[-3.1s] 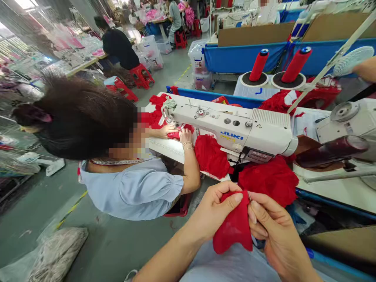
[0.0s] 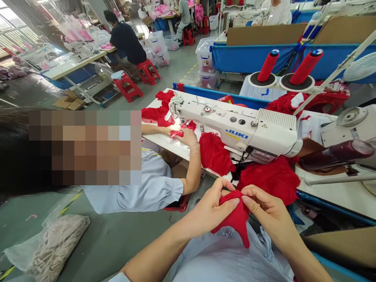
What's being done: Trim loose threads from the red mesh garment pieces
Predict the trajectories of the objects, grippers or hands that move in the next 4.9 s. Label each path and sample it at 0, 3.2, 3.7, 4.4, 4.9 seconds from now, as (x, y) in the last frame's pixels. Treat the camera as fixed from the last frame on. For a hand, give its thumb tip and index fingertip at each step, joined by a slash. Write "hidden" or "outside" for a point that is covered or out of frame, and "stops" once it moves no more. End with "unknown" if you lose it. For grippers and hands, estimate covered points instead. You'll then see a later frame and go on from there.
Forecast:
red mesh garment piece: (235, 217) (282, 240) (263, 233) (255, 209) (245, 221)
left hand: (243, 198)/(234, 196) (297, 242)/(270, 234) (278, 220)/(264, 223) (254, 199)/(248, 208) (256, 201)/(255, 204)

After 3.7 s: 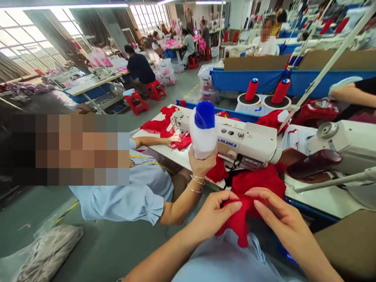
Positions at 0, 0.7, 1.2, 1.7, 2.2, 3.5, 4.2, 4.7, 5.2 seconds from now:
red mesh garment piece: (237, 219) (235, 203) (227, 213) (229, 214) (215, 219) (222, 207) (216, 209) (218, 207) (219, 207)
small metal thread snips: hidden hidden hidden hidden hidden (251, 208) (252, 210) (253, 204) (252, 199)
left hand: (246, 205)/(241, 213) (233, 193)/(230, 202) (235, 195)/(236, 200) (236, 197)/(235, 205) (222, 197)/(220, 205) (229, 197)/(227, 205) (227, 190)/(224, 194) (225, 190)/(224, 192) (227, 191)/(228, 196)
right hand: (256, 205)/(248, 201) (244, 198)/(244, 204) (249, 193)/(245, 198) (242, 195)/(242, 203) (256, 197)/(252, 201) (239, 196)/(234, 198) (237, 198)/(235, 205) (239, 194)/(235, 195) (237, 188)/(237, 196)

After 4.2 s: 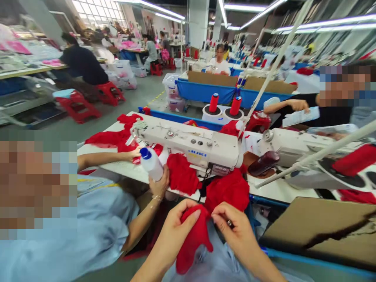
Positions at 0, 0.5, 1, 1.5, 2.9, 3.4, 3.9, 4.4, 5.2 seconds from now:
red mesh garment piece: (194, 236) (196, 233) (197, 232) (198, 227) (202, 258) (194, 232) (206, 232) (211, 234) (223, 235)
small metal thread snips: (230, 224) (230, 218) (229, 213) (225, 212) (217, 251) (223, 234) (229, 219) hidden hidden
left hand: (204, 209)/(201, 213) (202, 210)/(201, 211) (204, 210)/(205, 215) (204, 211)/(205, 215) (213, 245)/(211, 245) (205, 218)/(204, 220) (205, 213)/(203, 220) (203, 209)/(202, 222) (222, 212)/(219, 226)
right hand: (214, 215)/(213, 223) (216, 210)/(212, 211) (213, 204)/(214, 213) (211, 209)/(206, 202) (219, 243)/(216, 258) (214, 212)/(207, 211) (213, 214)/(213, 221) (226, 215)/(226, 229) (234, 222)/(235, 239)

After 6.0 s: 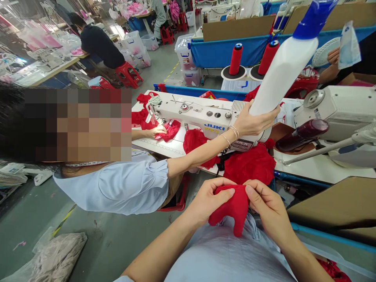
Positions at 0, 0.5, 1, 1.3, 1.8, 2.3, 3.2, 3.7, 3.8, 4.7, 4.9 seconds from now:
red mesh garment piece: (234, 207) (230, 201) (227, 203) (227, 204) (240, 201) (243, 191) (233, 185) (238, 189) (236, 189) (232, 188) (233, 190)
small metal thread snips: hidden (265, 202) (271, 200) (256, 211) hidden hidden hidden (266, 205) (273, 203) (271, 199) (271, 200)
left hand: (239, 190)/(239, 191) (236, 186)/(238, 191) (234, 184)/(235, 189) (238, 184)/(238, 189) (235, 193)/(240, 184) (234, 181)/(234, 183) (233, 181)/(238, 184) (235, 173)/(235, 174) (233, 173)/(230, 174) (241, 189)/(246, 186) (243, 190)/(246, 187)
right hand: (247, 187)/(245, 199) (246, 188)/(242, 184) (254, 188)/(249, 187) (240, 197)/(235, 199) (251, 183)/(248, 196) (261, 184)/(258, 190) unknown

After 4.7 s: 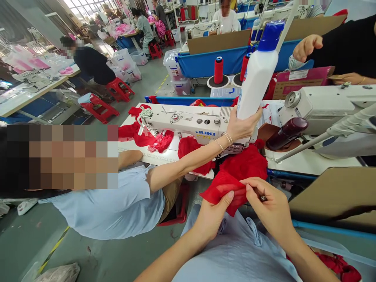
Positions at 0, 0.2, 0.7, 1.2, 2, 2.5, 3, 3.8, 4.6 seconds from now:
red mesh garment piece: (226, 191) (226, 193) (231, 193) (232, 195) (230, 190) (229, 193) (222, 195) (220, 185) (228, 185)
small metal thread snips: (263, 198) (263, 199) (268, 192) (274, 184) (279, 189) (282, 192) (258, 202) hidden hidden
left hand: (234, 191)/(239, 187) (236, 192)/(239, 189) (241, 201)/(240, 190) (226, 179)/(231, 184) (230, 177)/(228, 188) (225, 182)/(233, 185) (234, 184)/(232, 197) (218, 171)/(220, 176) (218, 166)/(215, 167)
right hand: (246, 186)/(239, 186) (245, 186)/(242, 188) (253, 184)/(253, 197) (254, 183)/(252, 193) (242, 187)/(260, 210) (255, 181)/(261, 202) (242, 190)/(253, 202) (241, 186)/(241, 192) (243, 179)/(244, 185)

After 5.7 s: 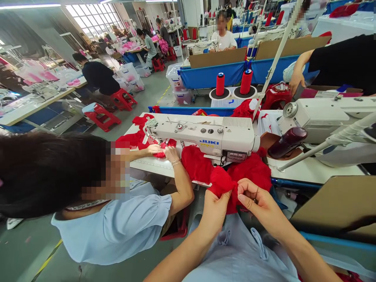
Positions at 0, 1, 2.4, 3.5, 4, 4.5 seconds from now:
red mesh garment piece: (224, 186) (220, 183) (226, 194) (220, 197) (220, 195) (214, 186)
left hand: (235, 185)/(233, 188) (222, 172)/(220, 175) (179, 138)/(174, 145) (231, 193)/(228, 196) (231, 190)/(228, 199) (214, 173)/(212, 183)
right hand: (237, 192)/(240, 198) (234, 188)/(235, 189) (235, 210)/(243, 206) (241, 188)/(236, 186) (239, 190)/(240, 199) (226, 203)/(229, 214)

